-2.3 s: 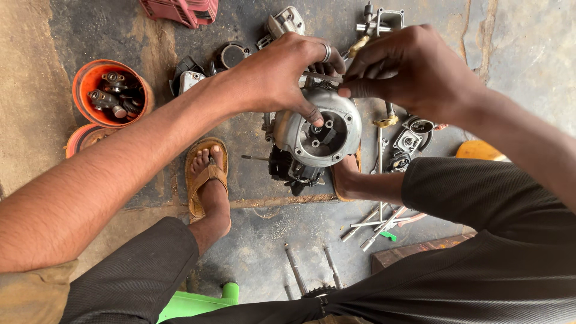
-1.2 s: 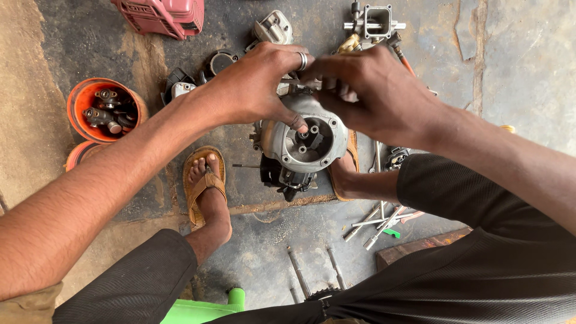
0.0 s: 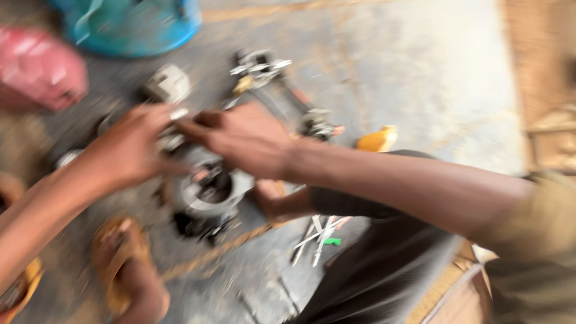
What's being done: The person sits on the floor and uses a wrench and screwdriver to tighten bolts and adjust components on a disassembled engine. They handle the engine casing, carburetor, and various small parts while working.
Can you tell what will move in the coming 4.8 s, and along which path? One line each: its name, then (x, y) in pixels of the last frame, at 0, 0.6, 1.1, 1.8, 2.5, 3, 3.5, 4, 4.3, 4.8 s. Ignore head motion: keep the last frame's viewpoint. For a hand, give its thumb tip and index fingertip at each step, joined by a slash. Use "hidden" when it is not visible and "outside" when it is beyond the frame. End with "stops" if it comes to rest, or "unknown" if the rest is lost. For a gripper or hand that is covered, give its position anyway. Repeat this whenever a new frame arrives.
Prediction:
silver engine casing with mounting bracket: (207, 187) (209, 174) (201, 170) (200, 161) (200, 153) (199, 155) (196, 167) (204, 179) (205, 186) (206, 188)
left hand: (196, 178)/(191, 117) (203, 166)/(201, 107) (192, 159)/(195, 100) (191, 154)/(197, 96) (185, 141)/(195, 100) (189, 150)/(201, 97) (190, 160)/(192, 101) (202, 170)/(209, 117) (199, 174)/(205, 114) (204, 177)/(200, 117)
right hand: (222, 141)/(179, 120) (226, 142)/(206, 132) (212, 165)/(211, 149) (198, 129)/(195, 119) (195, 142)/(192, 132) (199, 121)/(189, 115) (211, 140)/(200, 125) (202, 142)/(184, 124) (218, 141)/(218, 126) (227, 142)/(233, 131)

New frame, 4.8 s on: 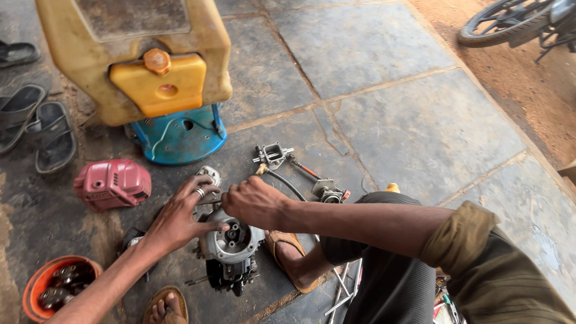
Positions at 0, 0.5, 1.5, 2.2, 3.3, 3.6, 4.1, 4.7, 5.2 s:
silver engine casing with mounting bracket: (230, 241) (232, 243) (243, 243) (242, 241) (235, 234) (234, 237) (229, 236) (237, 215) (239, 194)
thin metal hex key wrench: hidden hidden hidden (239, 202) (240, 198) (220, 208) (258, 162) (285, 187) (283, 195)
left hand: (227, 232)/(217, 192) (239, 247)/(211, 206) (258, 270)/(218, 215) (258, 269)/(220, 214) (254, 262)/(211, 212) (241, 248)/(211, 213) (216, 246)/(223, 208) (246, 222)/(219, 194) (244, 180)/(236, 179)
right hand: (239, 205)/(241, 196) (240, 213)/(244, 203) (227, 211)/(228, 203) (255, 196)/(235, 215) (264, 199)/(243, 210) (243, 196)/(227, 211) (254, 155)/(253, 155) (296, 172)/(296, 170) (293, 182)/(293, 179)

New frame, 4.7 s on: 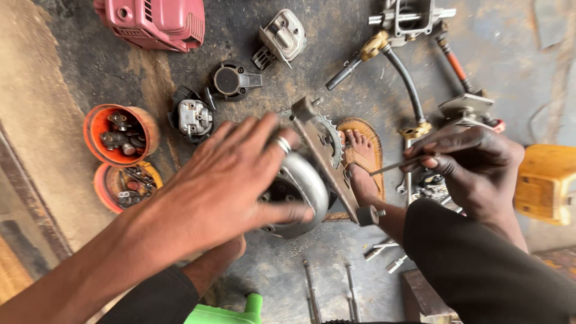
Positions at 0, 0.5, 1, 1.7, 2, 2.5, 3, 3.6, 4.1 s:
silver engine casing with mounting bracket: (295, 187) (308, 189) (305, 193) (304, 199) (301, 202) (278, 216) (265, 214) (261, 205) (260, 203)
thin metal hex key wrench: (394, 167) (382, 176) (384, 175) (385, 172) (382, 174) (367, 175) (352, 181) (351, 176) (346, 176)
left hand: (303, 211)/(286, 132) (329, 165)/(317, 148) (329, 166)/(305, 158) (329, 167)/(307, 159) (329, 167)/(309, 160) (311, 172)/(294, 160) (297, 170)/(278, 158) (295, 164)/(277, 151) (295, 162)/(277, 150)
right hand: (431, 156)/(434, 150) (412, 165)/(416, 158) (429, 161)/(423, 165) (410, 155)/(411, 137) (410, 160)/(407, 143) (393, 167)/(388, 157) (373, 159)/(371, 160) (360, 150)/(371, 153) (370, 171)/(364, 171)

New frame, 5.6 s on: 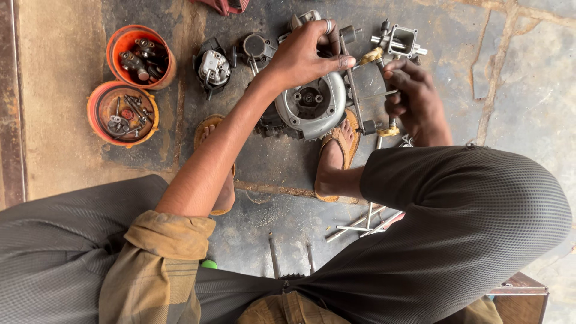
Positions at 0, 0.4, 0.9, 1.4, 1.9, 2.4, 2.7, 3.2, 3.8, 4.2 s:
thin metal hex key wrench: (378, 95) (376, 98) (374, 100) (372, 98) (369, 97) (372, 99) (377, 99) (378, 74) (371, 69) (371, 64)
left hand: (354, 69)/(334, 57) (354, 66)/(335, 49) (355, 68)/(335, 35) (352, 65)/(338, 29) (353, 63)/(341, 29) (358, 62)/(346, 30) (362, 60)/(350, 25) (364, 62)/(353, 26) (362, 62)/(353, 24) (359, 63)/(348, 25)
right hand: (392, 73)/(389, 75) (391, 95)/(389, 88) (388, 95)/(387, 101) (386, 94)/(386, 92) (380, 94)/(376, 94) (383, 95)/(381, 96) (391, 95)/(391, 95) (394, 71)/(390, 72) (382, 61)/(380, 60) (378, 57)/(382, 53)

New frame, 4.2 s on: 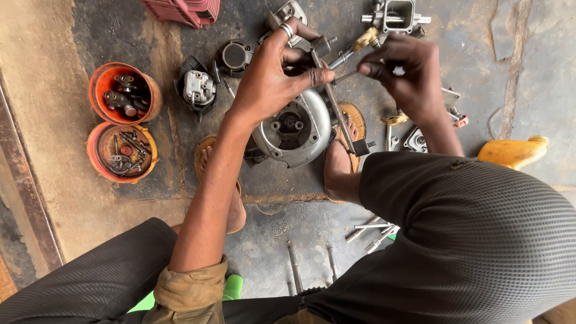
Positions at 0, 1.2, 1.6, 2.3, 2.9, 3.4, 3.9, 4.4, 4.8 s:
thin metal hex key wrench: (349, 75) (357, 77) (361, 77) (359, 77) (360, 78) (354, 79) (359, 76) (360, 73) (362, 71)
left hand: (331, 82)/(314, 41) (334, 85)/(317, 45) (336, 84)/(319, 44) (335, 86)/(318, 47) (336, 86)/(319, 47) (334, 84)/(314, 37) (332, 84)/(312, 34) (335, 82)/(311, 32) (340, 81)/(321, 59)
right hand: (355, 66)/(360, 61) (389, 52)/(353, 55) (393, 46)/(378, 61) (388, 61)/(374, 64) (384, 53)/(374, 60) (369, 66)/(365, 67) (379, 50)/(372, 64) (376, 65)/(372, 52) (371, 69)/(376, 58)

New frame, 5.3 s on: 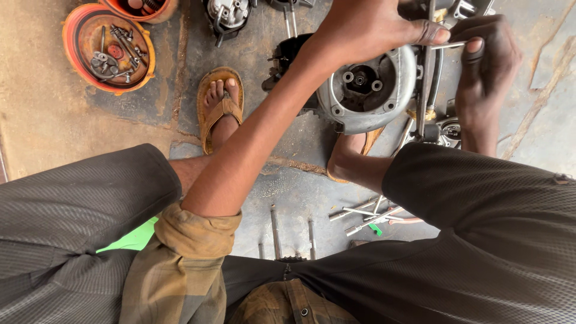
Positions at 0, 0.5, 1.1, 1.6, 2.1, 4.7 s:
thin metal hex key wrench: (452, 45) (450, 45) (451, 51) (450, 50) (438, 50) hidden
left hand: (445, 42)/(425, 11) (445, 40)/(431, 7) (446, 44)/(415, 20) (443, 48)/(417, 10) (429, 51)/outside unknown
right hand: (477, 36)/(458, 40) (480, 39)/(465, 49) (481, 54)/(468, 55) (480, 50)/(475, 66) (472, 39)/(465, 34) (420, 287)/(415, 288)

